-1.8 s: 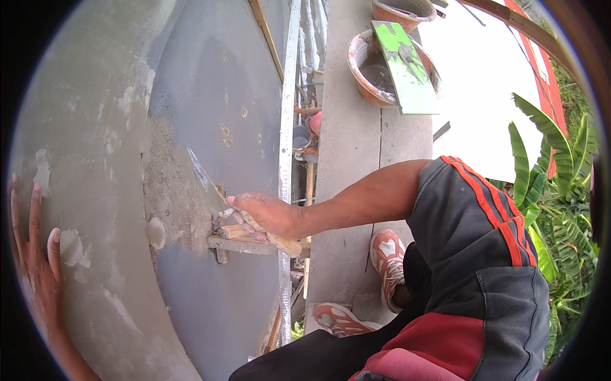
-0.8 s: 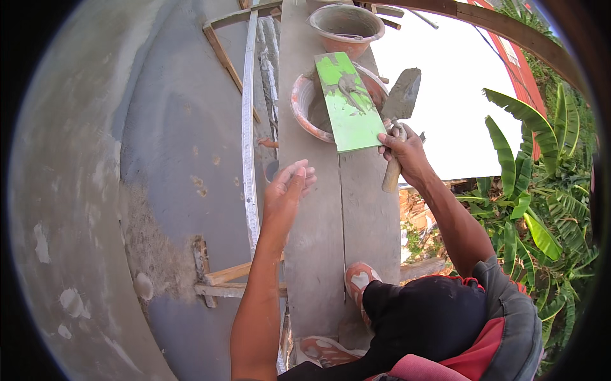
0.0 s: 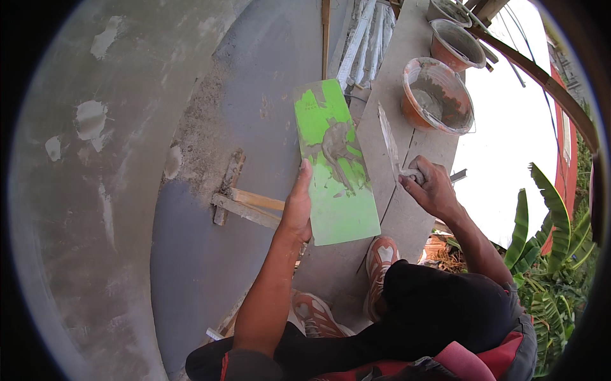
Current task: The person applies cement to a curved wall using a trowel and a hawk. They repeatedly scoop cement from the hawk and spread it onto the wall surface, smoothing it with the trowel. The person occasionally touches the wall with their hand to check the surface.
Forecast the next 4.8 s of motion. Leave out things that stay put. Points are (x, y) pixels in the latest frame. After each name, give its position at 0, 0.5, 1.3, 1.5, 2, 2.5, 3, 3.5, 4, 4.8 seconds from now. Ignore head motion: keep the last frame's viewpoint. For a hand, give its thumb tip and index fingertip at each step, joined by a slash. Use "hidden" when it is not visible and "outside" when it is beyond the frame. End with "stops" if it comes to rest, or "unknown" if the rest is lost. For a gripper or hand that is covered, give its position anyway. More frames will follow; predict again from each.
metal trowel with wooden handle: (392, 157) (383, 186) (374, 192) (374, 190) (381, 205) (283, 155) (184, 194) (164, 189) (158, 201) (160, 227)
green plastering hawk: (336, 163) (306, 186) (295, 182) (300, 180) (289, 194) (141, 299) (116, 334) (108, 341) stops
left hand: (306, 159)/(334, 161) (269, 187)/(300, 183) (263, 185)/(290, 182) (269, 183)/(295, 179) (259, 191)/(284, 190) (118, 339)/(153, 299) (108, 333)/(153, 316) (104, 337)/(118, 310) (116, 336)/(126, 312) (102, 337)/(141, 318)
right hand: (401, 182)/(413, 176) (419, 186)/(419, 180) (403, 205)/(403, 196) (402, 202)/(403, 196) (412, 211)/(416, 232) (315, 185)/(319, 193) (207, 226)/(210, 213) (187, 217)/(190, 202) (186, 225)/(188, 210) (192, 245)/(191, 231)

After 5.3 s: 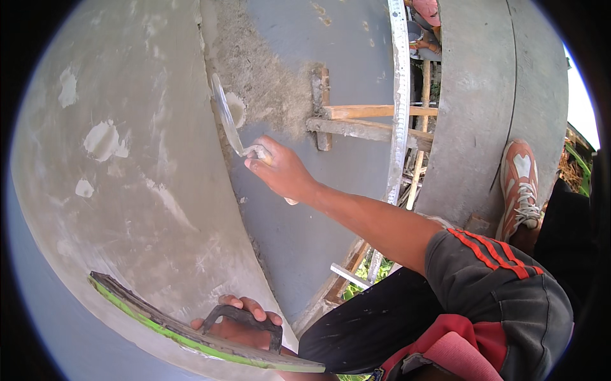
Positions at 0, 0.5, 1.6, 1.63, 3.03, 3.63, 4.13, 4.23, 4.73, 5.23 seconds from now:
metal trowel with wooden handle: (232, 131) (239, 159) (228, 121) (230, 135) (188, 41) stops
green plastering hawk: (196, 338) (198, 337) (198, 329) (198, 329) (228, 301) (233, 298) stops
left hand: (185, 326)/(220, 305) (187, 321)/(226, 304) (198, 327)/(216, 300) (196, 323)/(221, 298) (220, 358)/(251, 295) (222, 358)/(254, 302) (226, 351)/(262, 296) (228, 351)/(253, 295) (224, 352)/(242, 297) (225, 351)/(242, 296)
right hand: (247, 163)/(251, 154) (256, 190)/(258, 185) (243, 159)/(244, 153) (247, 171)/(248, 164) (214, 87)/(213, 66) (216, 86)/(215, 69) (216, 87)/(214, 71) (216, 86)/(214, 70) (216, 84)/(213, 68) (212, 85)/(211, 64)

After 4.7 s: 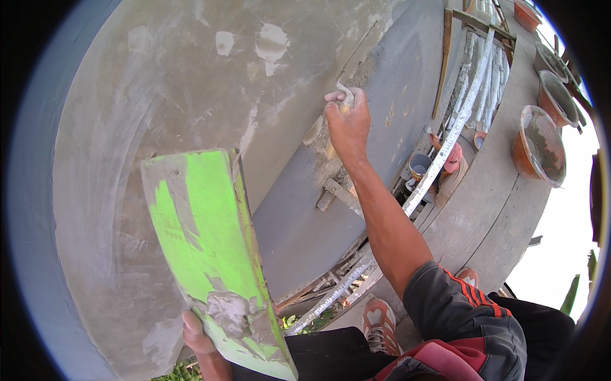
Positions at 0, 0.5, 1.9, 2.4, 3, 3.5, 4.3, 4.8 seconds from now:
metal trowel with wooden handle: (348, 62) (349, 63) (376, 112) (310, 144) (293, 162) (301, 157) (313, 148) (321, 128)
green plastering hawk: (215, 264) (214, 265) (203, 266) (179, 293) (179, 290) (186, 278) (185, 281) (181, 287)
left hand: (165, 316)/(215, 271) (166, 315)/(216, 270) (170, 314)/(247, 280) (153, 306)/(222, 287) (152, 305)/(223, 286) (155, 299)/(230, 281) (154, 301)/(229, 281) (151, 307)/(223, 285)
right hand: (330, 104)/(337, 93) (329, 103)/(340, 90) (353, 143)/(357, 144) (319, 172)/(325, 179) (311, 181)/(317, 182) (318, 178)/(326, 180) (323, 177)/(330, 178) (331, 159)/(338, 162)

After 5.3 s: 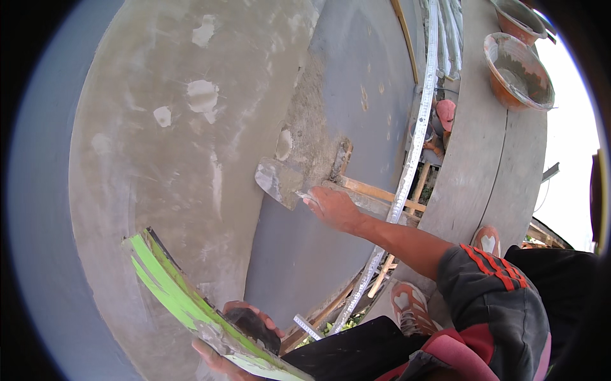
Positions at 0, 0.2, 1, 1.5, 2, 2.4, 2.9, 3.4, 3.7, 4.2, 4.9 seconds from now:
metal trowel with wooden handle: (284, 186) (295, 156) (306, 215) (389, 124) (461, 166) (431, 200) (440, 192) (443, 184) (437, 174) (425, 160) (416, 203)
green plastering hawk: (202, 317) (202, 314) (212, 303) (286, 263) (406, 151) (525, 59) (534, 70) stops
left hand: (180, 337)/(236, 307) (179, 336)/(238, 305) (183, 330)/(248, 300) (240, 291)/(274, 261) (354, 149)/(380, 150) (499, 41)/(505, 53) (516, 65)/(510, 73) (451, 172)/(443, 163) (393, 251)/(389, 221) (361, 299)/(359, 263) (344, 317)/(344, 282)
right hand: (307, 195)/(316, 190) (310, 184)/(319, 180) (321, 236)/(325, 229) (415, 145)/(421, 135) (474, 201)/(477, 190) (439, 221)/(439, 215) (447, 208)/(450, 206) (449, 211)/(452, 209) (457, 196)/(461, 188) (452, 159)/(444, 147) (442, 198)/(433, 182)

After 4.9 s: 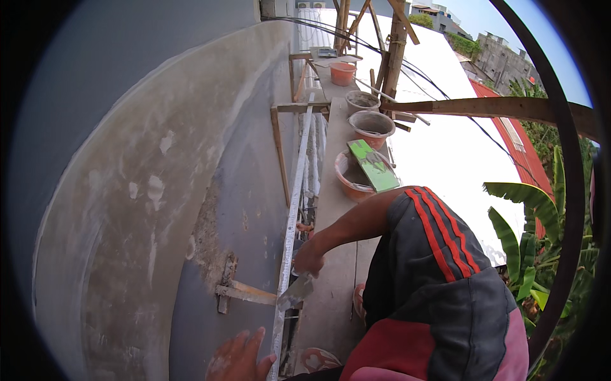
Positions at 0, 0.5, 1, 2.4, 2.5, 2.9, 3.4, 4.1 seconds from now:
metal trowel with wooden handle: (299, 289) (301, 291) (301, 292) (273, 234) (267, 208) (237, 210) (196, 238) (189, 227)
left hand: (268, 359)/(258, 333) (270, 362)/(261, 334) (269, 365)/(259, 336) (237, 302)/(232, 275) (212, 272)/(211, 245) (155, 158)/(166, 138) (142, 162)/(149, 136) (145, 163)/(151, 136)
right hand: (318, 278)/(308, 270) (319, 280)/(309, 272) (319, 281)/(311, 273) (295, 221)/(289, 218) (290, 205)/(287, 203) (243, 234)/(246, 228) (213, 260)/(214, 261) (204, 250)/(206, 251)

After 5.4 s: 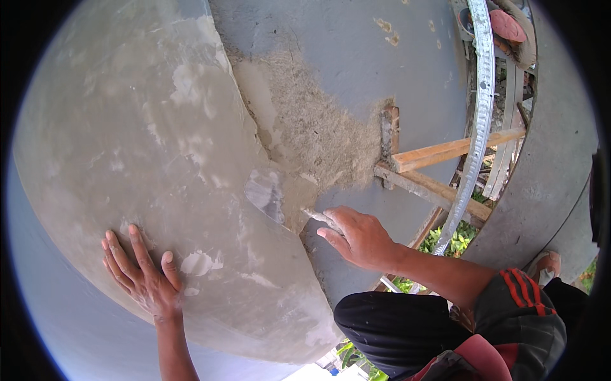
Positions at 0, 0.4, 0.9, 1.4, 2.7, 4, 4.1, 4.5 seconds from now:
metal trowel with wooden handle: (289, 202) (283, 199) (292, 174) (279, 189) (279, 186) (294, 178) (292, 180) (295, 216)
right hand: (321, 232)/(327, 214) (313, 233)/(320, 216) (315, 185)/(314, 199) (302, 198)/(305, 203) (303, 194)/(303, 199) (325, 193)/(329, 186) (324, 196)/(329, 189) (331, 228)/(334, 220)

